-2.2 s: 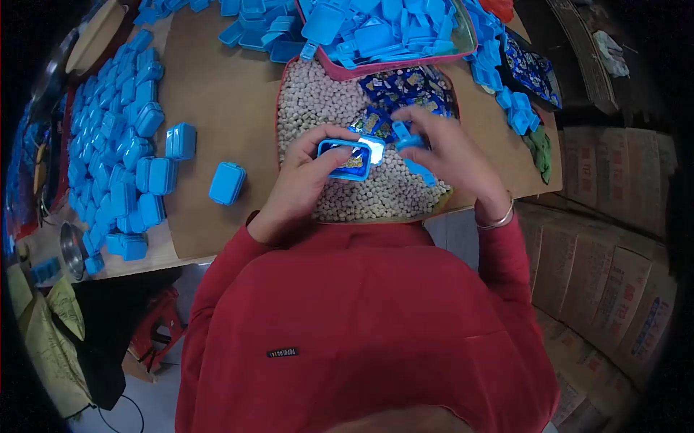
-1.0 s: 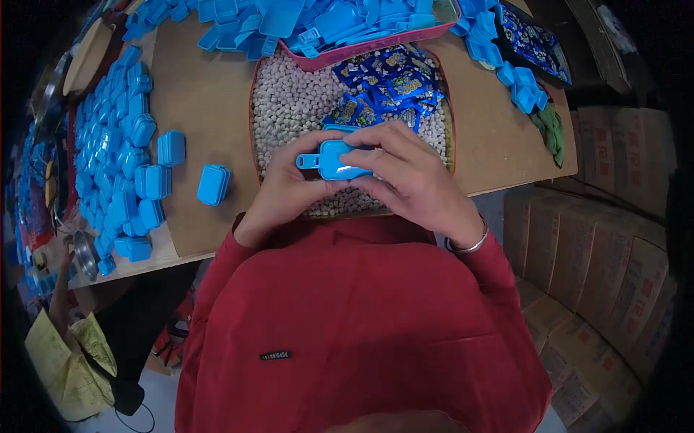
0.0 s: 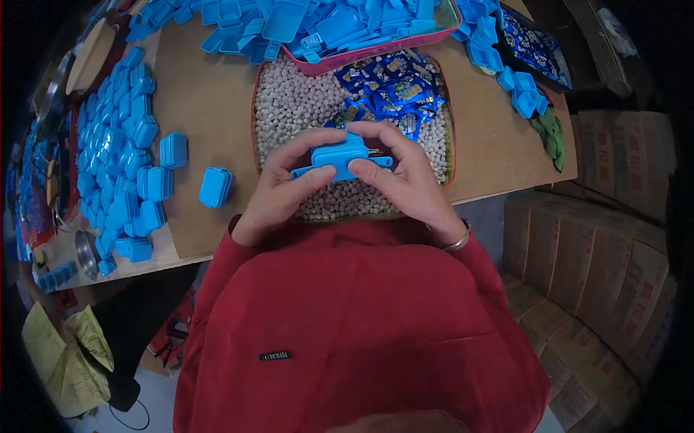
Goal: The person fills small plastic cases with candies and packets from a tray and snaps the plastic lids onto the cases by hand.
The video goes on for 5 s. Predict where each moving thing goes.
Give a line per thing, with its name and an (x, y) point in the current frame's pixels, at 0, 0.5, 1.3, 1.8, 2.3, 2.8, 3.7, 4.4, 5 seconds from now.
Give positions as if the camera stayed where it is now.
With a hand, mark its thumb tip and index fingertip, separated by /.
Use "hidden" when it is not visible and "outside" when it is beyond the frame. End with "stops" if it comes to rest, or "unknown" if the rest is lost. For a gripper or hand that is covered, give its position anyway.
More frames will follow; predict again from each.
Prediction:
blue plastic case: (339, 149) (338, 149) (337, 141) (337, 140) (326, 158) (324, 142) (324, 158) (257, 133) (199, 120)
blue lid with tabs: (340, 163) (337, 166) (335, 161) (335, 159) (330, 162) (325, 164) (325, 166) (261, 136) hidden
left hand: (333, 172)/(343, 138) (326, 170)/(338, 135) (318, 168)/(327, 131) (309, 162)/(315, 124) (348, 170)/(344, 128) (308, 164)/(310, 117) (343, 169)/(323, 127) (281, 141)/(279, 112) (177, 47)/(168, 10)
right hand: (351, 170)/(350, 132) (352, 169)/(346, 135) (345, 171)/(353, 110) (342, 172)/(351, 109) (335, 185)/(347, 139) (336, 175)/(358, 133) (351, 161)/(356, 154) (321, 166)/(327, 121) unknown

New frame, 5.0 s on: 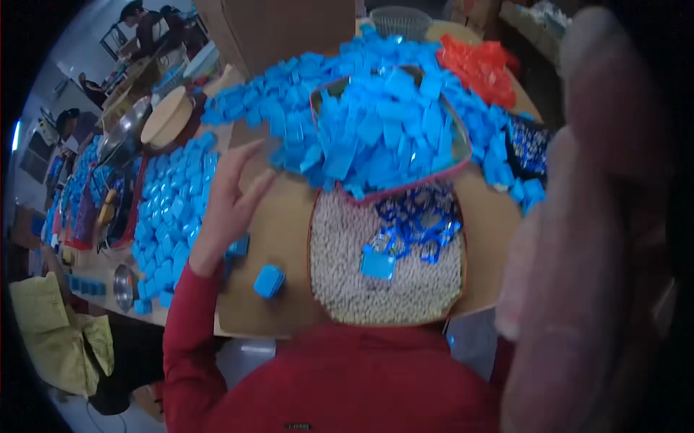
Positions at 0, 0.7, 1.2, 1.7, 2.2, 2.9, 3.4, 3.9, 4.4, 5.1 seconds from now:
blue plastic case: (268, 226) (235, 208) stops
blue plastic inner tray: (378, 265) (378, 265) (378, 265) (378, 265) (378, 265) (378, 265) (378, 265) (378, 265) (367, 271) (395, 276)
blue plastic case: hidden hidden hidden hidden hidden (385, 294) (379, 288) (379, 288) (351, 283) (377, 277)
handful of white candies: hidden hidden hidden hidden (431, 268) (404, 291) (379, 289) (381, 288) (352, 283) (373, 279)
left hand: (267, 174)/(260, 139) (227, 143)/(223, 127) (236, 94)/(223, 97) (284, 101)/(282, 91) (243, 153)/(245, 145) (371, 276)/(391, 280) (366, 267)/(384, 274) (370, 277)/(384, 274) (327, 261)/(352, 266) (378, 294)/(386, 258)
right hand: (440, 334)/(448, 150) (545, 181)/outside (444, 175)/(438, 122) (404, 261)/(400, 245) (426, 278)/(430, 270) (403, 297)/(398, 285) (421, 291)/(417, 283) (412, 284)/(411, 277) (376, 281)/(371, 260) (406, 300)/(394, 275)

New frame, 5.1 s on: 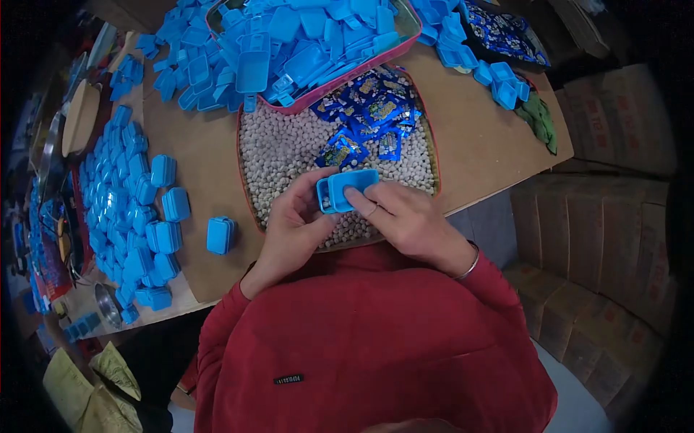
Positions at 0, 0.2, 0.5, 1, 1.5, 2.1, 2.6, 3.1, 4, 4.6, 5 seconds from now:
blue plastic inner tray: (354, 189) (348, 194) (321, 200) (299, 184) (300, 184) (307, 182) (295, 184) (302, 185) hidden hidden hidden
blue plastic case: (331, 196) (339, 198) (321, 203) (298, 186) (299, 187) (306, 184) (292, 185) (299, 187) (320, 186) (315, 191) (316, 184)
blue foil packet: hidden hidden (339, 156) (349, 165) (303, 185) hidden hidden hidden hidden hidden hidden
blue foil packet: hidden hidden hidden (332, 147) (331, 152) (305, 173) (295, 184) (302, 184) hidden hidden hidden
blue lid with tabs: (253, 70) (253, 70) (253, 70) (253, 70) (253, 70) (253, 70) (253, 70) (236, 89) (321, 191) (318, 193) (321, 197)
left hand: (337, 217)/(336, 171) (341, 222)/(339, 167) (313, 198)/(317, 180) (295, 185)/(293, 168) (292, 179)/(299, 164) (274, 168)/(301, 155) (299, 178)/(297, 163) (294, 178)/(299, 162) (331, 210)/(320, 168) (316, 210)/(310, 168) (311, 207)/(313, 171)
right hand: (374, 217)/(350, 191) (371, 224)/(345, 199) (340, 226)/(336, 213) (364, 176)/(351, 159) (346, 166)/(350, 150) (305, 149)/(325, 139) (287, 69)/(301, 59) (261, 81)/(243, 73) (347, 205)/(335, 184) (331, 207)/(321, 168) (330, 198)/(321, 165)

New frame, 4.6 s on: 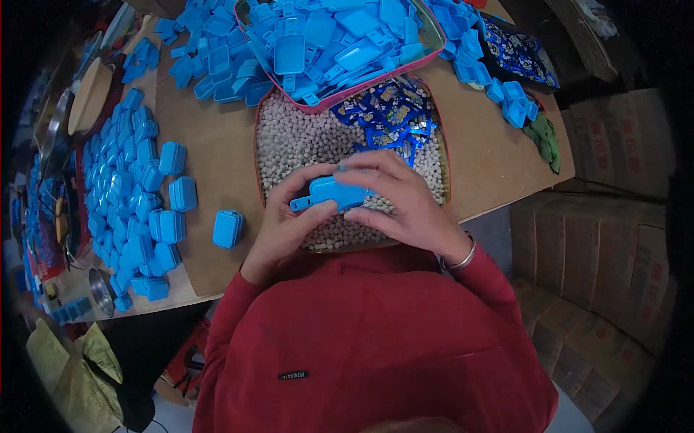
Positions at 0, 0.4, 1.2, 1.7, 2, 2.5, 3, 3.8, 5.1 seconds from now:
blue plastic case: (336, 192) (337, 184) (330, 189) (303, 183) (305, 193) (314, 206) (134, 151) hidden hidden
blue lid with tabs: (336, 194) (339, 198) (339, 195) (305, 190) (307, 202) (313, 216) (130, 152) hidden hidden
blue plastic case: hidden hidden hidden hidden hidden hidden hidden (273, 181) (335, 198)
handful of white candies: hidden hidden hidden hidden hidden hidden hidden (355, 216) (337, 200)
left hand: (335, 210)/(331, 168) (331, 207)/(335, 171) (351, 194)/(351, 164) (313, 202)/(298, 160) (328, 210)/(311, 158) (335, 206)/(320, 184) (152, 162)/(138, 148) (280, 203)/(263, 167) (337, 218)/(335, 182)
right hand: (351, 209)/(346, 169) (350, 199)/(342, 167) (339, 210)/(348, 170) (332, 205)/(328, 171) (341, 202)/(340, 189) (338, 196)/(340, 192) (367, 175)/(366, 167) (355, 228)/(350, 205) (438, 162)/(437, 155)

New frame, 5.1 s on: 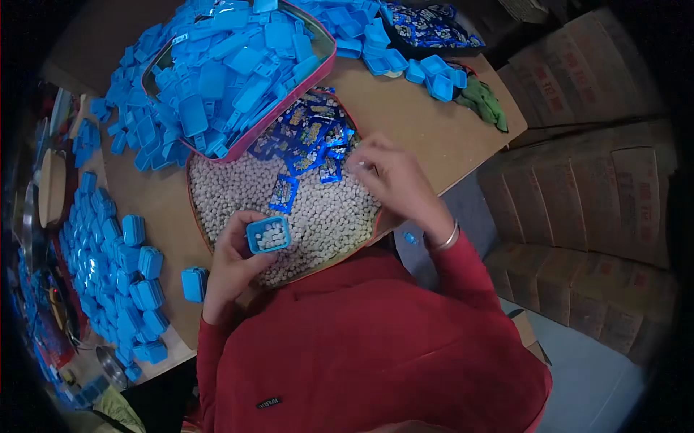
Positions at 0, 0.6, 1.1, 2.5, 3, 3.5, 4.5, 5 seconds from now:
blue plastic case: (268, 235) (264, 227) (271, 243) (247, 212) (271, 221) (257, 230) (242, 228) (253, 219)
blue plastic inner tray: hidden (366, 100) (277, 239) (246, 210) (271, 219) (257, 229) (241, 227) (253, 218)
blue foil packet: hidden hidden hidden (313, 125) (290, 212) (262, 227) (243, 226) (254, 218)
left hand: (275, 252)/(264, 220) (273, 248)/(261, 214) (283, 257)/(268, 222) (240, 221)/(234, 198) (269, 235)/(261, 205) (261, 230)/(254, 211) (246, 223)/(238, 211) (264, 239)/(246, 201)
right hand: (356, 170)/(354, 163) (374, 121)/(376, 115) (295, 252)/(291, 248) (322, 139)/(304, 127) (299, 212)/(287, 200) (333, 214)/(323, 204) (282, 180)/(276, 169) (295, 196)/(287, 175)

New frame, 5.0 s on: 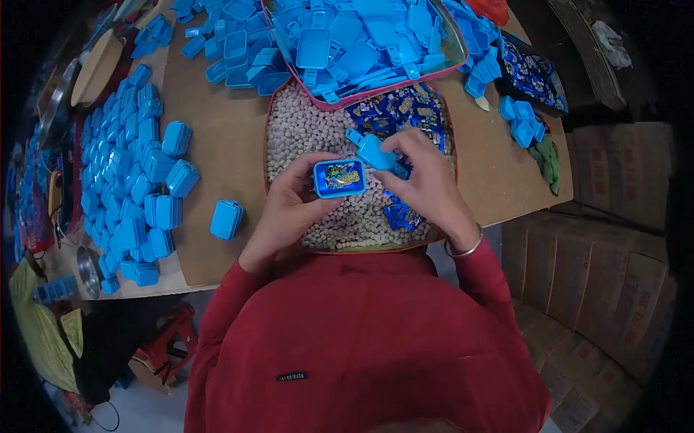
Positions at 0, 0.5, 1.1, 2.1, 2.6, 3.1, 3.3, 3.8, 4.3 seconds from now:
blue plastic case: (339, 179) (343, 185) (334, 172) (323, 178) (321, 180) (327, 207) (296, 177) hidden hidden
blue lid with tabs: (377, 153) (344, 187) (335, 182) (323, 183) (323, 186) (328, 215) (298, 183) hidden hidden
blue plastic case: hidden hidden hidden hidden hidden hidden hidden (224, 75) (261, 164)
left hand: (343, 203)/(338, 157) (346, 209)/(346, 167) (330, 195)/(328, 156) (346, 191)/(336, 134) (344, 191)/(318, 144) (349, 201)/(337, 185) (309, 180)/(295, 153) (243, 98)/(239, 90) (263, 184)/(254, 153)
right hand: (385, 174)/(390, 151) (364, 207)/(354, 184) (347, 199)/(349, 153) (337, 212)/(351, 173) (366, 188)/(361, 178) (356, 192)/(351, 185) (351, 190)/(343, 175) (364, 224)/(354, 203) (364, 233)/(358, 223)

